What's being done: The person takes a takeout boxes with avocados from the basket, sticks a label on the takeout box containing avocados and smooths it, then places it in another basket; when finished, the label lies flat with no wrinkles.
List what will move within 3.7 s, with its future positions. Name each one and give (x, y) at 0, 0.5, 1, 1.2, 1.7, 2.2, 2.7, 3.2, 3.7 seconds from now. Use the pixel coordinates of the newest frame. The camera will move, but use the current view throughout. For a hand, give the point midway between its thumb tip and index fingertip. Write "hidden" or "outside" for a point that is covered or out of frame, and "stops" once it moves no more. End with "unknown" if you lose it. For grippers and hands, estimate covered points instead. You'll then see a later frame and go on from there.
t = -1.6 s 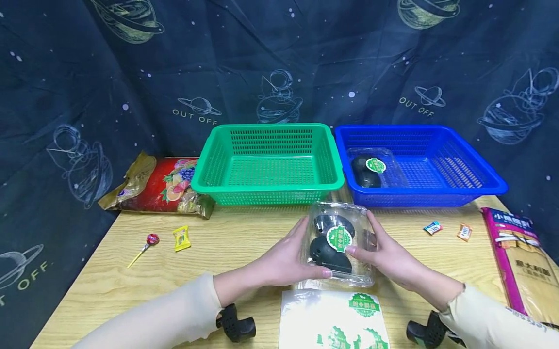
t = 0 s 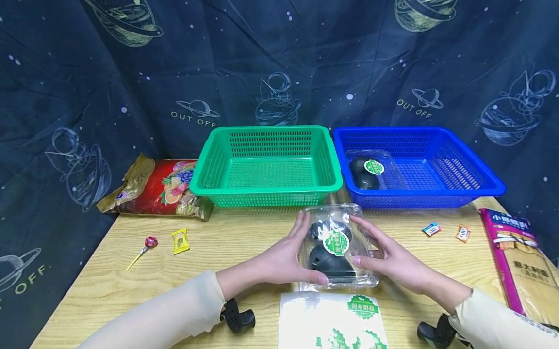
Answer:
clear labeled takeout box of avocados: (339, 246) (358, 247) (367, 246) (373, 246) (457, 164) (439, 157) (433, 168) hidden hidden
left hand: (309, 241) (335, 184) (344, 173) unknown
right hand: (345, 234) (366, 235) (373, 234) (382, 232) (467, 152) (437, 142) (434, 158) unknown

